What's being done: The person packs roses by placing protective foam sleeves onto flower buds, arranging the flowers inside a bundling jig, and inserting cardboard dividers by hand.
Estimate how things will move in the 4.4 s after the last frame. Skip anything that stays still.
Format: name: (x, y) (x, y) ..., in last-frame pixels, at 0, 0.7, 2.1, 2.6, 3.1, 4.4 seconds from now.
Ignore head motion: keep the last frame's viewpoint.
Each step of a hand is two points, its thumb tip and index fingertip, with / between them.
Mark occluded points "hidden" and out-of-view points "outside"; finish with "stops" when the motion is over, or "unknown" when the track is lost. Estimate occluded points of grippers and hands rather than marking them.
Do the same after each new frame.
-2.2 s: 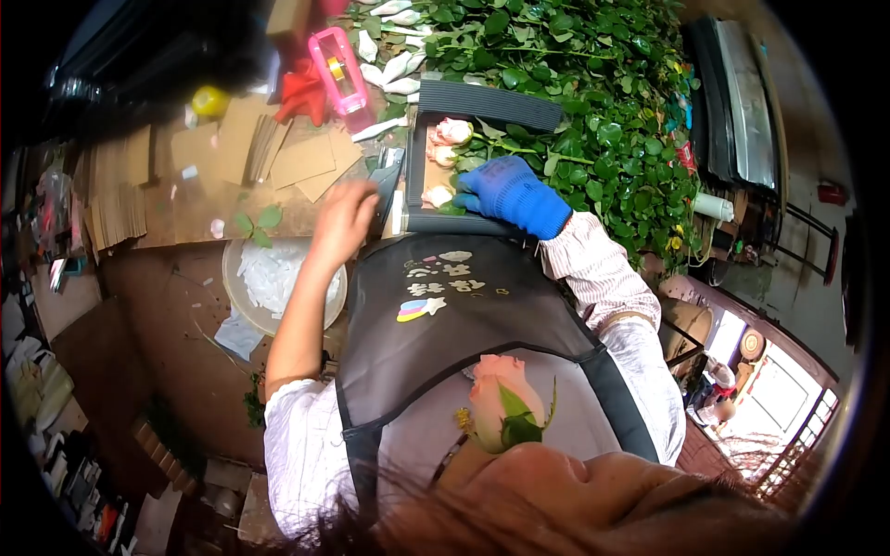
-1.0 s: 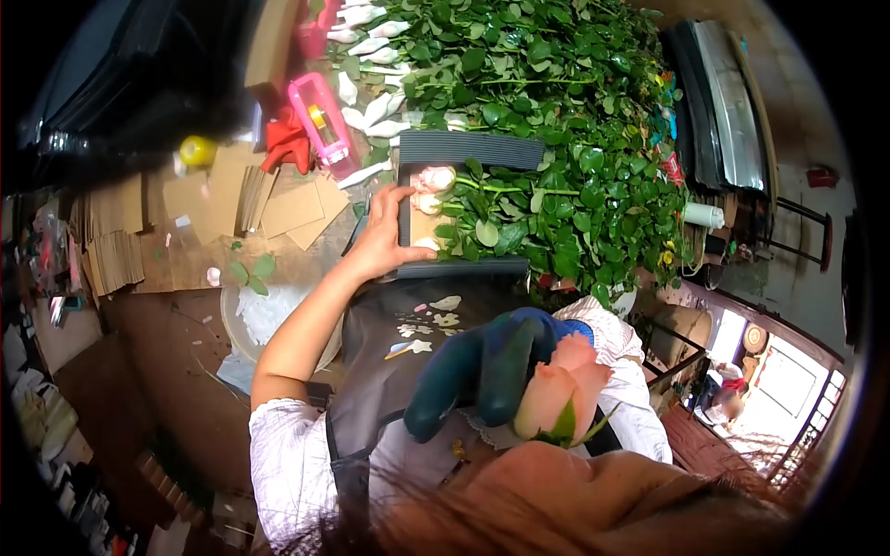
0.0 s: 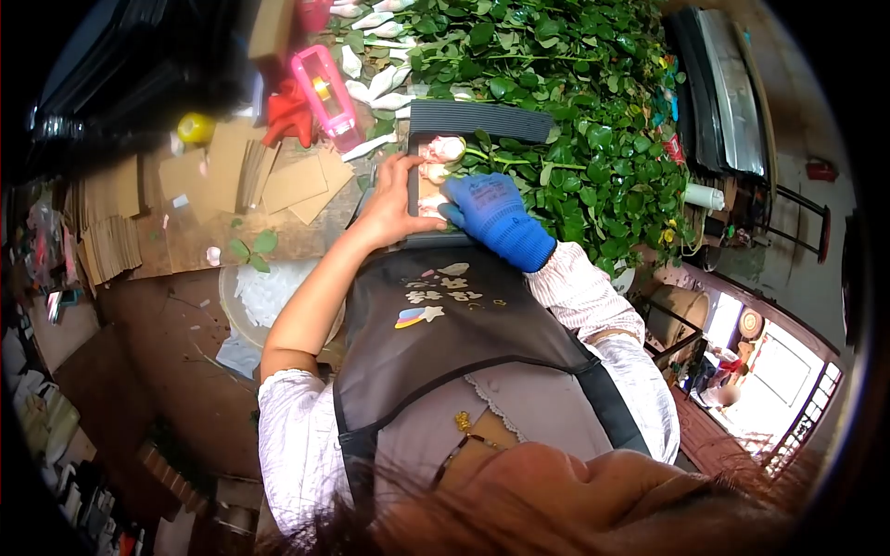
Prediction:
brown cardboard divider: (293, 185) (293, 185) (293, 185) (293, 185) (282, 187) (454, 176)
left hand: (440, 223)/(418, 158) (439, 206)/(431, 168) (440, 173)/(422, 160) (441, 173)/(423, 158) (441, 176)/(435, 150) (456, 220)/(467, 146)
right hand: (445, 211)/(452, 193) (460, 186)/(463, 180) (473, 173)/(464, 151) (459, 170)/(444, 150) (307, 194)/(297, 183) (469, 195)/(478, 191)

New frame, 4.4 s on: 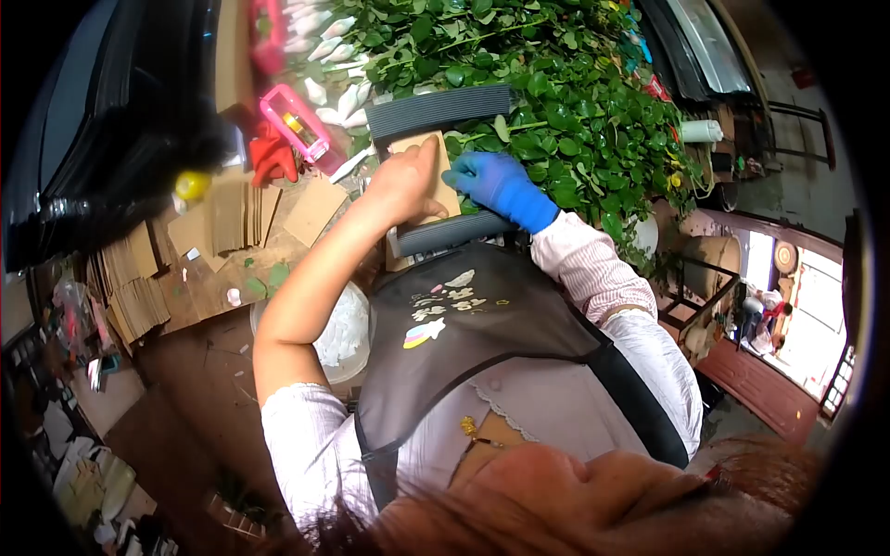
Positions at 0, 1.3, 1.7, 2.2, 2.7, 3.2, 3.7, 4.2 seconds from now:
rose bundle in black corrugated wrap: (448, 167) (447, 168) (439, 178) (439, 174) (437, 175) (433, 176) (423, 176) (424, 175)
brown cardboard divider: (431, 170) (412, 148) hidden hidden hidden hidden hidden hidden
dark metal stapler: hidden hidden hidden (370, 215) (357, 196) (375, 204) (369, 232) (369, 232)
left hand: (442, 210)/(432, 137) (424, 208)/(437, 185) (429, 206)/(438, 182) (380, 232)/(344, 212) (367, 234)/(356, 208) (360, 236)/(356, 217) (353, 245)/(349, 234) (333, 190)/(331, 182)
right hand: (449, 183)/(458, 178) (437, 154)/(438, 138) (441, 161)/(432, 150) (459, 187)/(436, 166) (459, 190)/(441, 170) (465, 203)/(436, 167) (462, 184)/(434, 165) (463, 182)/(437, 163)

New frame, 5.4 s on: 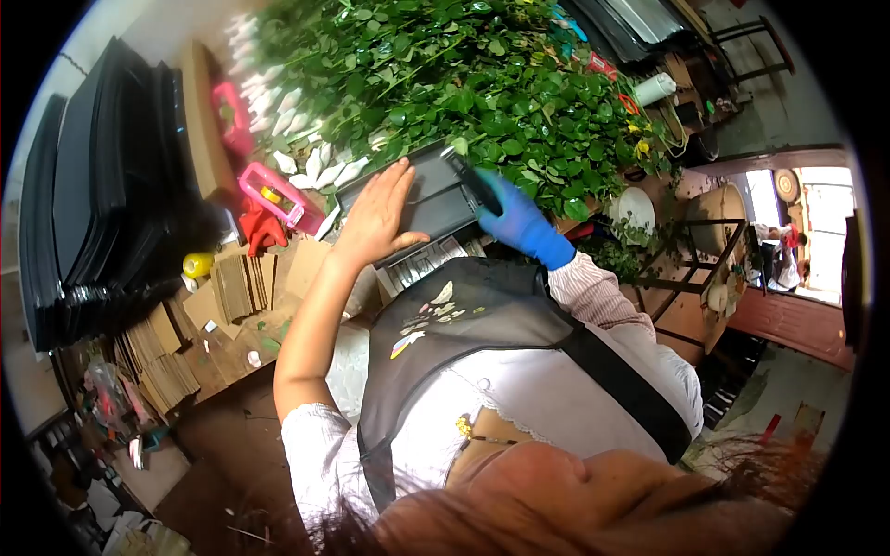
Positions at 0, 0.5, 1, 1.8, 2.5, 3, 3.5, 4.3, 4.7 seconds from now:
rose bundle in black corrugated wrap: (424, 199) (428, 199) (426, 202) (406, 209) (402, 209) (402, 211) (401, 199) (415, 194) (412, 194)
dark metal stapler: (470, 181) (487, 201) (488, 196) hidden hidden hidden hidden hidden hidden
left hand: (428, 238)/(408, 169) (432, 231)/(425, 184) (428, 235)/(423, 188) (316, 230)/(294, 229) (331, 224)/(333, 237) (314, 229)/(303, 239) (348, 269)/(366, 264) (323, 215)/(332, 216) (324, 224)/(332, 226)
right hand: (480, 211)/(479, 168) (503, 228)/(510, 197) (497, 222)/(510, 201) (465, 199)/(457, 165) (452, 221)/(438, 195) (434, 233)/(418, 211) (352, 254)/(349, 256) (380, 243)/(380, 239) (370, 239)/(371, 233)

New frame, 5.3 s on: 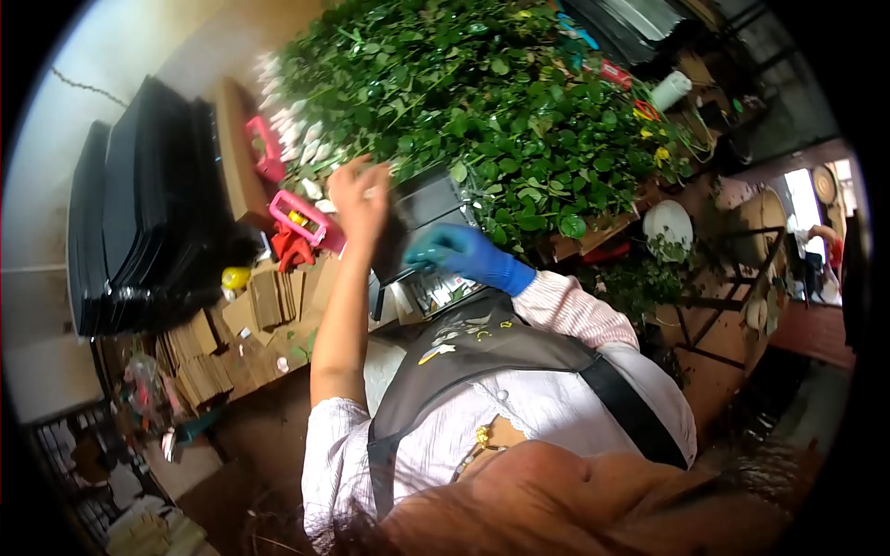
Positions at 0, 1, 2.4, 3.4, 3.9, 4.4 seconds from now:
rose bundle in black corrugated wrap: (424, 215) (424, 215) (469, 232) (648, 513) (647, 468) (653, 483)
left hand: (385, 176)/(384, 171) (325, 245)/(318, 233) (421, 274)/(409, 191) (581, 474)/(604, 466) (556, 449)/(578, 438) (529, 381)/(544, 370)
right hand: (429, 251)/(421, 249) (483, 260)/(489, 259) (597, 232)/(612, 204) (647, 504)/(646, 490) (644, 470)/(639, 475) (584, 396)/(590, 382)

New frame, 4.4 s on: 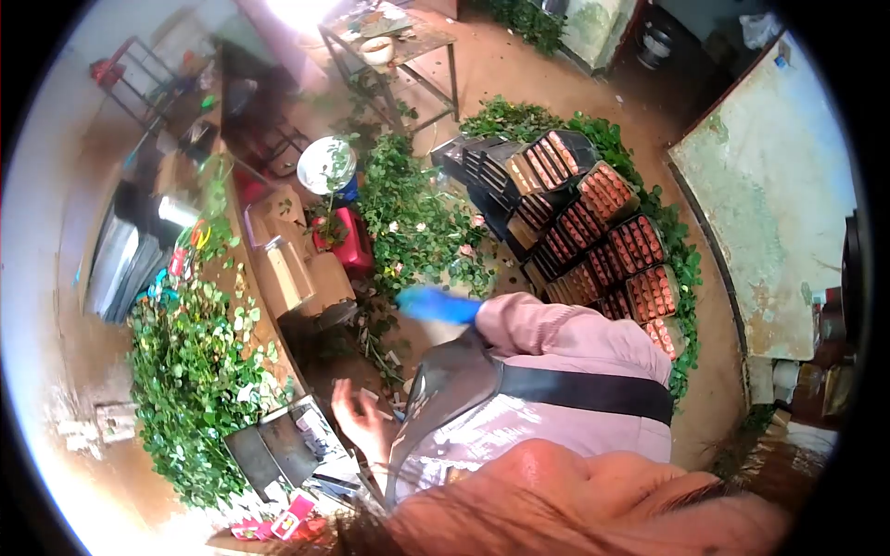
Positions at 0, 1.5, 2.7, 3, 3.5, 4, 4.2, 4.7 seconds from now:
brown cardboard divider: hidden (337, 514) (337, 514) (337, 514) (337, 514) (342, 515) (355, 508) (304, 449)
black corrugated sheet: hidden outside (272, 463) (268, 474) (275, 445) (253, 452) (254, 452) (269, 451)
left hand: (360, 398)/(346, 385) outside (291, 477)/(297, 481) (297, 449)/(274, 456) (298, 447)/(275, 455) (294, 450)/(276, 451) (296, 451)/(277, 451) (300, 449)/(285, 448)
right hand: (409, 311)/(401, 298) (231, 540)/(188, 531) (243, 468)/(236, 466) (234, 489)/(228, 495) (258, 492)/(247, 505) (331, 526)/(333, 532) (332, 519)/(334, 520) (283, 463)/(286, 458)

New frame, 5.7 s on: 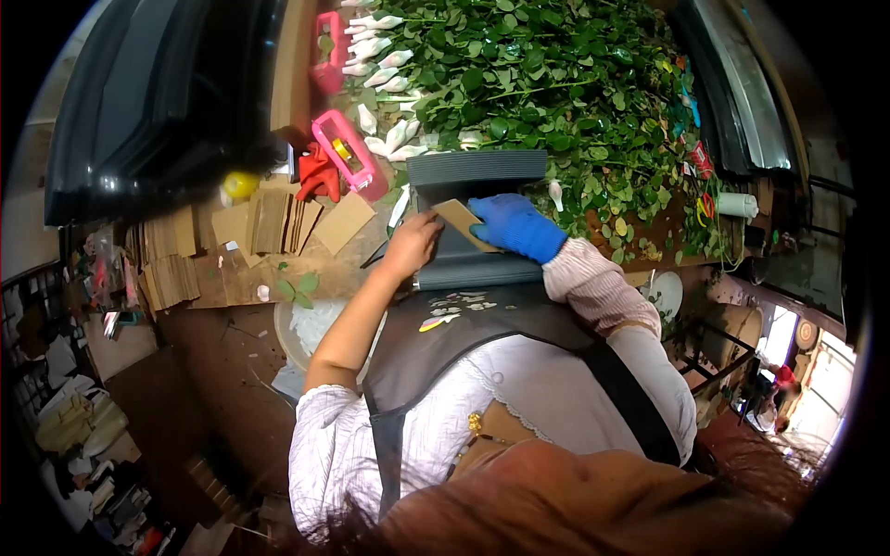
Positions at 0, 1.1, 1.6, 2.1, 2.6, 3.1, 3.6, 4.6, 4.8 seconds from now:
bunch of roses with white foam sleeves: hidden hidden hidden (493, 54) (515, 44) (497, 47) hidden hidden hidden
rose stem with white foam sleeve: hidden hidden hidden hidden hidden hidden (556, 62) (545, 235) (533, 238)
left hand: (432, 236)/(441, 220) (447, 251)/(463, 229) (447, 252)/(464, 228) (445, 255)/(462, 228) (446, 254)/(462, 229) (446, 253)/(462, 230) (447, 253)/(463, 229) (453, 256)/(454, 205) (452, 256)/(457, 234)
right hand: (472, 227)/(474, 215) (489, 125)/(488, 112) (550, 148)/(559, 144) (554, 75)/(548, 53) (639, 50)/(623, 23) (555, 48)/(543, 35) (616, 62)/(608, 52) (600, 235)/(592, 231) (590, 252)/(585, 244)

